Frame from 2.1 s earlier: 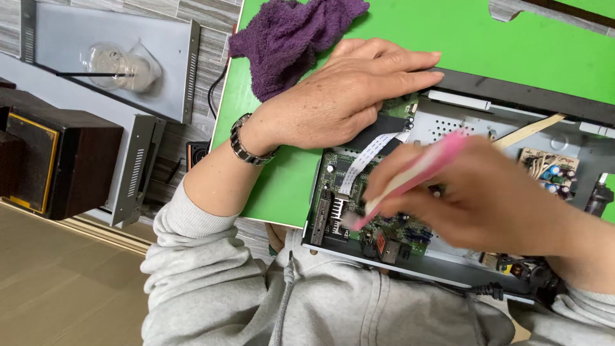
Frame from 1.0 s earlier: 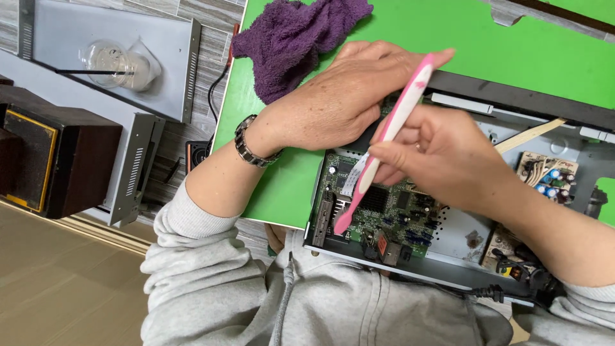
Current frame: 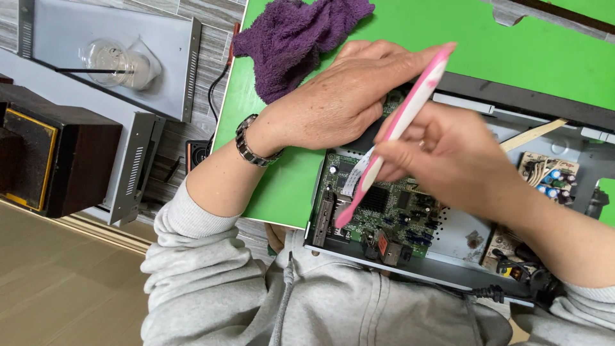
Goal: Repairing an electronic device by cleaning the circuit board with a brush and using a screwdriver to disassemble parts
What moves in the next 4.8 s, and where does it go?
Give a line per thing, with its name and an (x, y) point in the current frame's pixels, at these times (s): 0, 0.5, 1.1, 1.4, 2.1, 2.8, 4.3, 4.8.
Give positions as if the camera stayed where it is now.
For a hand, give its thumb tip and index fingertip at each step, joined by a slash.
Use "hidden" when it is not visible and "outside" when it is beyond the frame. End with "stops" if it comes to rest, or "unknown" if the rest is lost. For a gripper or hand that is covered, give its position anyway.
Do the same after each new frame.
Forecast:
pink and white toothbrush: (395, 135) (398, 133) (457, 155) (401, 240) (321, 316) (503, 203) hidden hidden
left hand: (373, 104)/(444, 50) (361, 105)/(447, 51) (363, 99)/(445, 52) (363, 100)/(445, 54) (362, 96)/(447, 51) (366, 97)/(445, 53) outside/(324, 64) (335, 28)/(333, 53)
right hand: (376, 151)/(377, 149) (380, 152)/(380, 150) (420, 188)/(413, 190) (388, 252)/(376, 257) (373, 296)/(342, 305) (534, 200)/(527, 182) unknown

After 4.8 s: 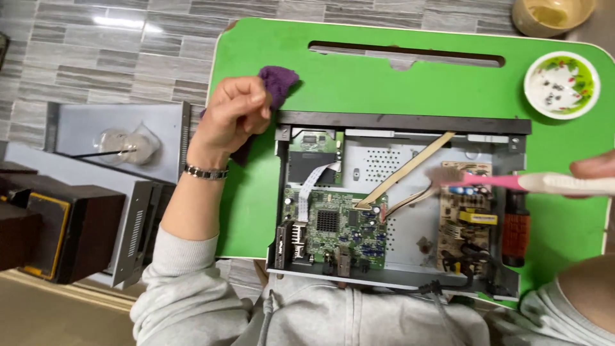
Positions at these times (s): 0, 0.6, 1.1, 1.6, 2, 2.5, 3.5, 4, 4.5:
pink and white toothbrush: hidden outside (553, 192) (568, 192) stops
red and black screwdriver: (515, 221) (515, 221) (515, 221) (515, 221) (515, 221) (515, 221) outside outside outside
left hand: (261, 96)/(267, 112) (266, 96)/(267, 113) (276, 97)/(267, 109) (413, 161)/(417, 115) (391, 140)/(391, 116) (386, 163)/(413, 103) (408, 148)/(431, 108) (413, 137)/(413, 120) (412, 135)/(411, 118)

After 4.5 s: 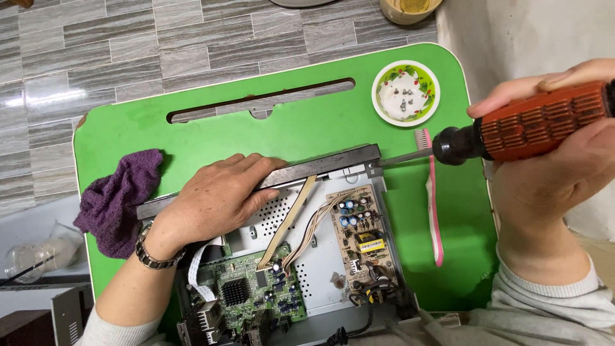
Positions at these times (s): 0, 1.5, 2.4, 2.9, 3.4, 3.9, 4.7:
red and black screwdriver: (509, 132) (442, 167) (454, 148) (456, 150) (453, 143) (442, 148) (436, 169)
left hand: (278, 194)/(280, 170) (280, 193)/(284, 168) (438, 177)/(454, 112) (468, 216)/(461, 131) (439, 178)/(460, 109) (450, 198)/(470, 85) (427, 196)/(445, 114)
right hand: outside/(549, 94) (539, 163)/(464, 133) (467, 182)/(484, 106) (501, 150)/(499, 91) (524, 155)/(484, 95) (480, 175)/(499, 68) (431, 210)/(436, 127)

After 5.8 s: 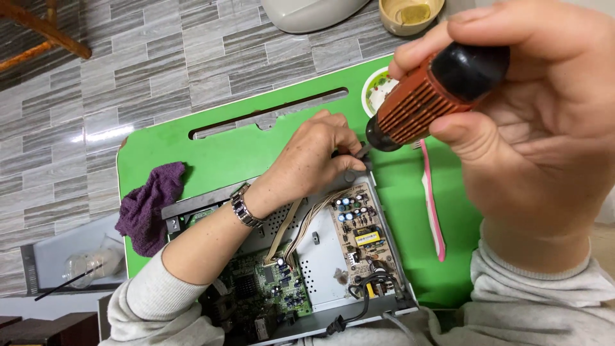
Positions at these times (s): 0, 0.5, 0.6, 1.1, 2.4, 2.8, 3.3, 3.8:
red and black screwdriver: (421, 104) (589, 57) (589, 63) (489, 108) (41, 220) outside (10, 241) (16, 241)
left hand: (367, 170)/(354, 160) (378, 112)/(384, 111) (379, 111)/(381, 111) (258, 158)/(267, 137) (136, 246)/(135, 221) (159, 227)/(159, 218) (163, 222)/(161, 216) (161, 222)/(160, 216)
right hand: (443, 116)/(480, 28) outside outside (571, 135)/(571, 32) (28, 212)/(7, 155) outside (4, 244)/outside (18, 245)/outside

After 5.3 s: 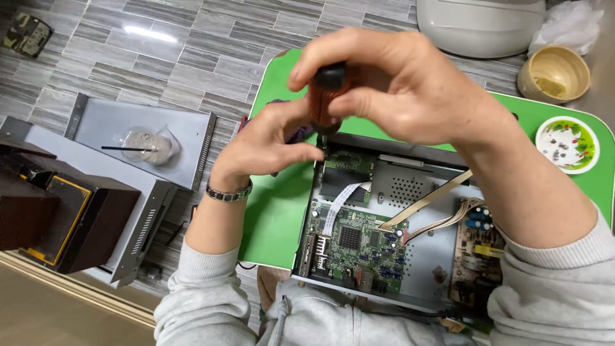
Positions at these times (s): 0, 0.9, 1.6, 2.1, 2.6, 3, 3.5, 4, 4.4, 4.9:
red and black screwdriver: (326, 104) (333, 101) (341, 105) (333, 113) (345, 97) (347, 100) (333, 107) (335, 106) (338, 108) (346, 105)
left hand: (322, 154)/(336, 117) (340, 134)/(331, 98) (347, 128)/(331, 75) (346, 136)/(341, 88) (356, 137)/(348, 83) (349, 140)/(350, 102) (337, 149)/(345, 102) (327, 133)/(333, 90) (316, 120)/(330, 85) (321, 135)/(326, 107)
right hand: (330, 106)/(301, 83) (323, 109)/(312, 89) (330, 107)/(324, 64) (338, 110)/(301, 91) (336, 102)/(318, 50) (341, 95)/(326, 38) (341, 95)/(315, 58) (333, 99)/(322, 72) (352, 107)/(320, 65) (339, 111)/(330, 74)

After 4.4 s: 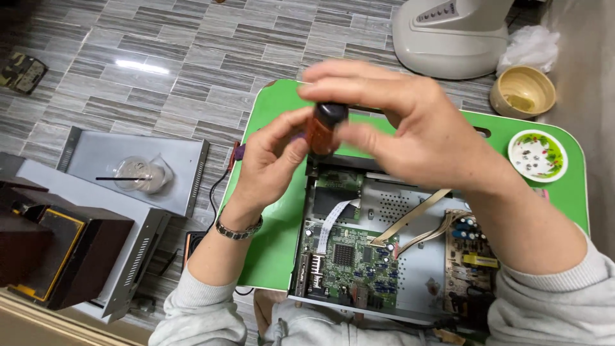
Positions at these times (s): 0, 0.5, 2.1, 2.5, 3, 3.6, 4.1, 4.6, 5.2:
red and black screwdriver: (324, 130) (331, 127) outside outside (597, 260) (559, 280) stops
open electronic device chassis with circuit boards: (401, 245) (401, 245) (401, 245) (401, 245) (401, 245) (401, 245) (401, 245) (403, 240) (409, 226)
left hand: (305, 142)/(315, 110) (310, 154)/(313, 129) (508, 134)/(518, 140) (491, 137)/(494, 148) (335, 144)/(343, 134) (288, 171)/(292, 162) (291, 154)/(299, 167) (315, 148)/(308, 153) (321, 151)/(296, 145)
right hand: (336, 129)/(306, 94) (325, 133)/(314, 102) outside outside (531, 298)/(540, 290) (541, 318)/(545, 301) (574, 242)/(546, 228) (545, 181)/(488, 201) (581, 175)/(500, 157)

